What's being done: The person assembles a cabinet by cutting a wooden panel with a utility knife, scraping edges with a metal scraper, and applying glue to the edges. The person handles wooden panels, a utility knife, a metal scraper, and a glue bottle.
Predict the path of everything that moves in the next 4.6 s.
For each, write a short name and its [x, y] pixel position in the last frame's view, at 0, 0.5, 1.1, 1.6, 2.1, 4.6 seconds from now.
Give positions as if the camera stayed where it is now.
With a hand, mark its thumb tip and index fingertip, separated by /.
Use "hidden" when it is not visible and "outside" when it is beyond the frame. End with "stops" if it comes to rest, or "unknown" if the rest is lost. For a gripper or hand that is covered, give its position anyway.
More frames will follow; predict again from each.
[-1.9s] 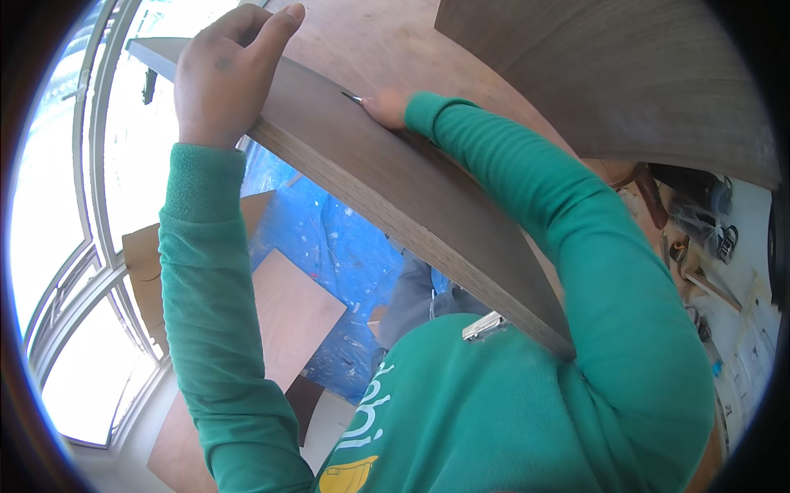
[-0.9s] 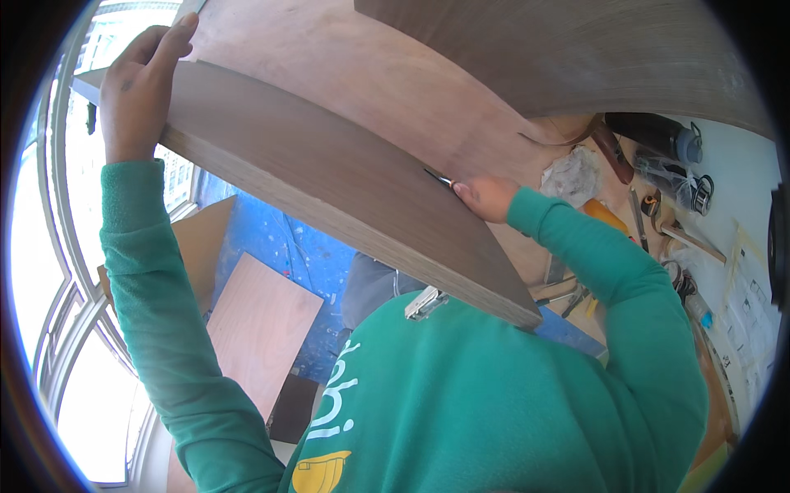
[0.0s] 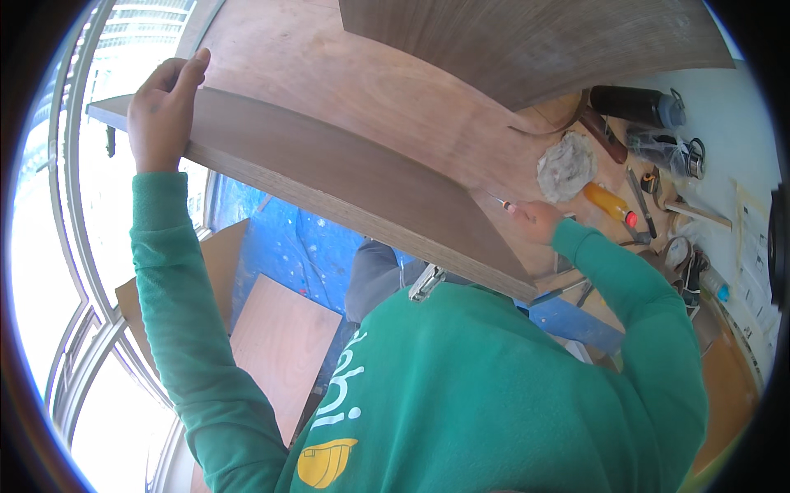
wood-grain cabinet door with hinges: [327, 187] [322, 182] [180, 121] [166, 122] [143, 109] [172, 125]
black and orange utility knife: [509, 206] [526, 152] [396, 99] [242, 88] [226, 88] [325, 104]
left hand: [203, 56]/[194, 75] [199, 84]/[192, 92] [143, 103]/[139, 88] [95, 76]/[100, 78] [100, 77]/[106, 74] [102, 89]/[101, 77]
right hand: [510, 210]/[518, 217] [521, 166]/[529, 179] [391, 105]/[413, 114] [240, 90]/[256, 96] [223, 87]/[242, 94] [315, 105]/[333, 115]

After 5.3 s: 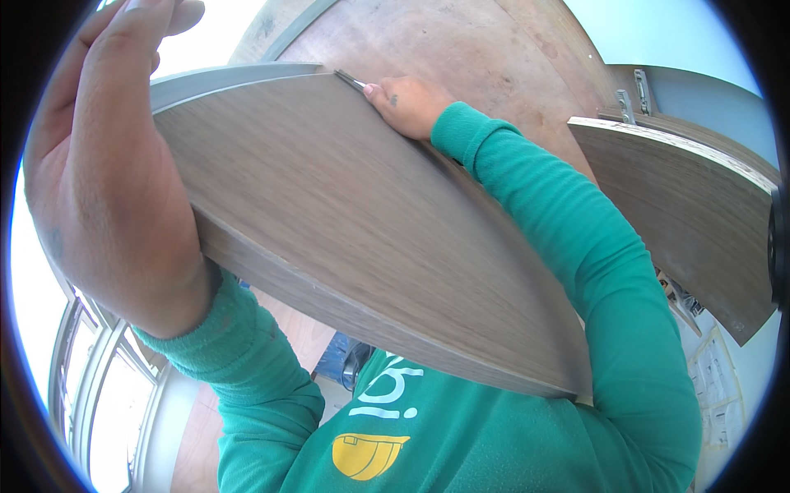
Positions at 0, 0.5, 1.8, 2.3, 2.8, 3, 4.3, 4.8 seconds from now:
wood-grain cabinet door with hinges: [370, 234] [362, 227] [361, 219] [364, 223] [366, 226] [369, 226] hidden hidden
black and orange utility knife: [364, 88] [375, 96] [361, 89] [415, 129] [502, 198] [408, 104] [453, 163] [515, 226]
left hand: [139, 73]/[167, 10] [149, 99]/[172, 4] [146, 89]/[171, 21] unknown
right hand: [367, 87]/[383, 102] [378, 97]/[392, 110] [365, 87]/[381, 106] [420, 133]/[434, 149] [503, 198]/[504, 209] [412, 108]/[416, 124] [460, 166]/[472, 182] [516, 229]/[525, 239]

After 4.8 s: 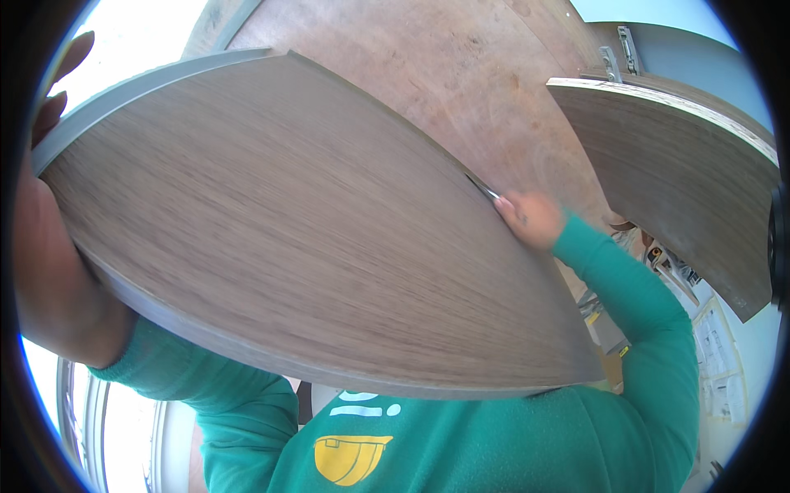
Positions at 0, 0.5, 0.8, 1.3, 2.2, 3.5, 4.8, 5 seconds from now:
wood-grain cabinet door with hinges: hidden [343, 234] [348, 234] [345, 230] [306, 241] [298, 229] [396, 249] [393, 253]
black and orange utility knife: [496, 198] [512, 195] [480, 186] [331, 67] [327, 77] [337, 77] [501, 194] [495, 176]
right hand: [497, 202]/[508, 212] [514, 201]/[518, 214] [482, 191]/[491, 202] [337, 67]/[354, 89] [327, 78]/[351, 94] [337, 77]/[363, 97] [505, 208]/[509, 212] [501, 199]/[499, 192]

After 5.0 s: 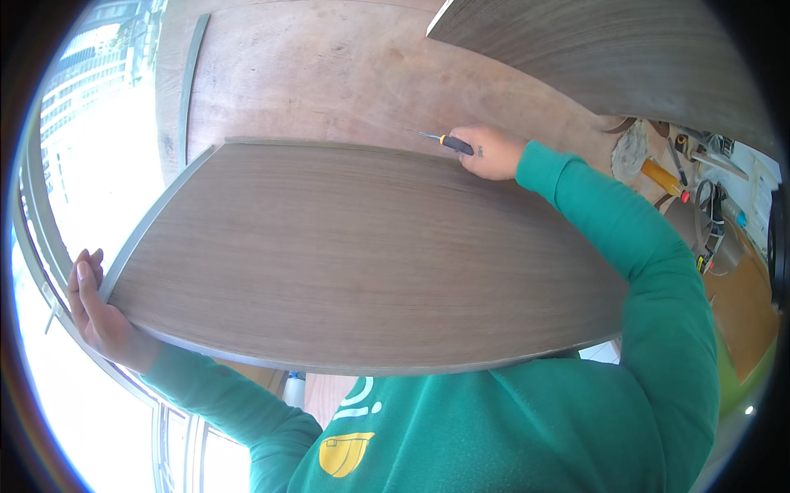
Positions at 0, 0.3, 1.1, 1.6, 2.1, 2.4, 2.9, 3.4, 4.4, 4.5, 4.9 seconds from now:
wood-grain cabinet door with hinges: [358, 253] [356, 258] [355, 258] [368, 256] [382, 256] [392, 259] [402, 259] [450, 251] [487, 260] stops
black and orange utility knife: [447, 142] [446, 143] [473, 155] [466, 172] [511, 181] [532, 189] [552, 194] [559, 176] [529, 188] [540, 190] [565, 199]
long thin curled edge banding strip: [358, 145] [357, 144] [390, 150] stops
left hand: [79, 263]/[82, 250] [88, 279]/[90, 264] [91, 282]/[93, 268] [81, 263]/[79, 251] [78, 262]/[77, 247] [80, 264]/[78, 251] [79, 264]/[77, 248] [82, 310]/[90, 259] [281, 270]/[245, 211] [278, 267]/[244, 211] [273, 260]/[237, 208]
right hand: [463, 160]/[460, 154] [467, 163]/[455, 158] [475, 170]/[479, 164] [477, 179]/[482, 180] [522, 189]/[528, 191] [542, 196]/[548, 200] [563, 200]/[569, 206] [567, 186]/[565, 188] [543, 193]/[545, 197] [552, 196]/[555, 200] [577, 206]/[578, 209]

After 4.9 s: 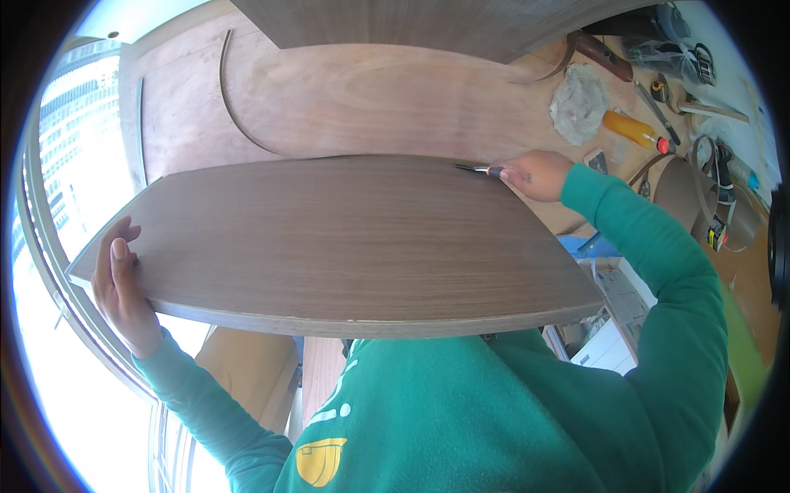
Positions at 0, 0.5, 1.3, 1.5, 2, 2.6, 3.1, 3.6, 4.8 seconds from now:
wood-grain cabinet door with hinges: [343, 240] [343, 241] [311, 245] [310, 244] [326, 244] [331, 245] [324, 245] [327, 245] [299, 237]
black and orange utility knife: [491, 171] [538, 181] [376, 160] [376, 158] [485, 170] [417, 165] [477, 171] [503, 113] [514, 98]
long thin curled edge banding strip: [296, 157] [296, 157] [296, 157] [296, 157] [296, 157] [296, 157] [296, 157] [296, 157] [328, 83]
left hand: [111, 239]/[122, 216] [113, 238]/[123, 213] [118, 243]/[127, 220] [117, 242]/[125, 219] [116, 242]/[124, 220] [116, 244]/[125, 222] [116, 245]/[126, 223] [121, 242]/[130, 224] [133, 230]/[136, 221]
right hand: [505, 176]/[513, 181] [549, 184]/[547, 185] [381, 164]/[395, 166] [380, 163]/[396, 167] [493, 176]/[506, 180] [428, 169]/[440, 171] [483, 178]/[495, 181] [513, 130]/[512, 104] [517, 138]/[513, 129]

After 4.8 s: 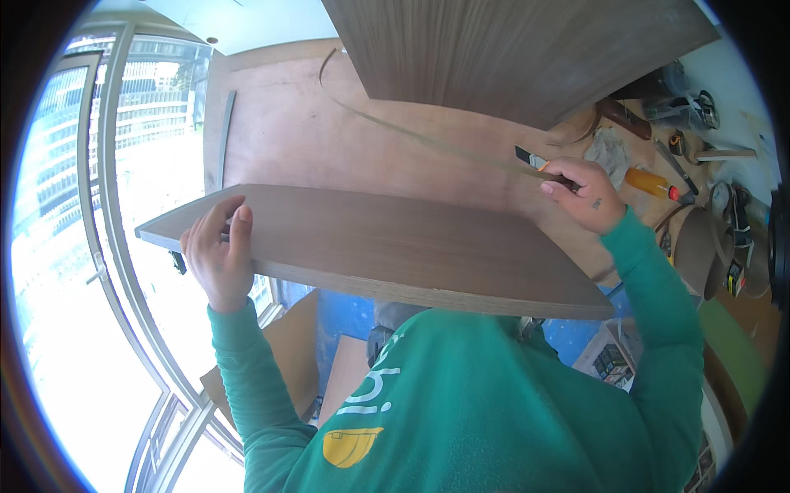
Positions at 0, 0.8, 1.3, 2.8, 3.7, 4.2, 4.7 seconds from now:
wood-grain cabinet door with hinges: [383, 246] [417, 232] [409, 185] [403, 250] [272, 260] [291, 217] [293, 225]
long thin curled edge banding strip: [413, 134] [664, 457] [528, 389] hidden hidden hidden hidden
left hand: [242, 207]/[239, 203] [256, 190]/[253, 183] [234, 163]/[242, 145] [242, 253]/[240, 235] [238, 239]/[237, 239] [207, 297]/[206, 288] [186, 270]/[177, 250]
right hand: [550, 189]/[547, 182] [620, 469]/[620, 463] [534, 403]/[533, 403] [571, 272]/[569, 277] [351, 276]/[347, 233] [369, 274]/[378, 240] [379, 302]/[377, 268]

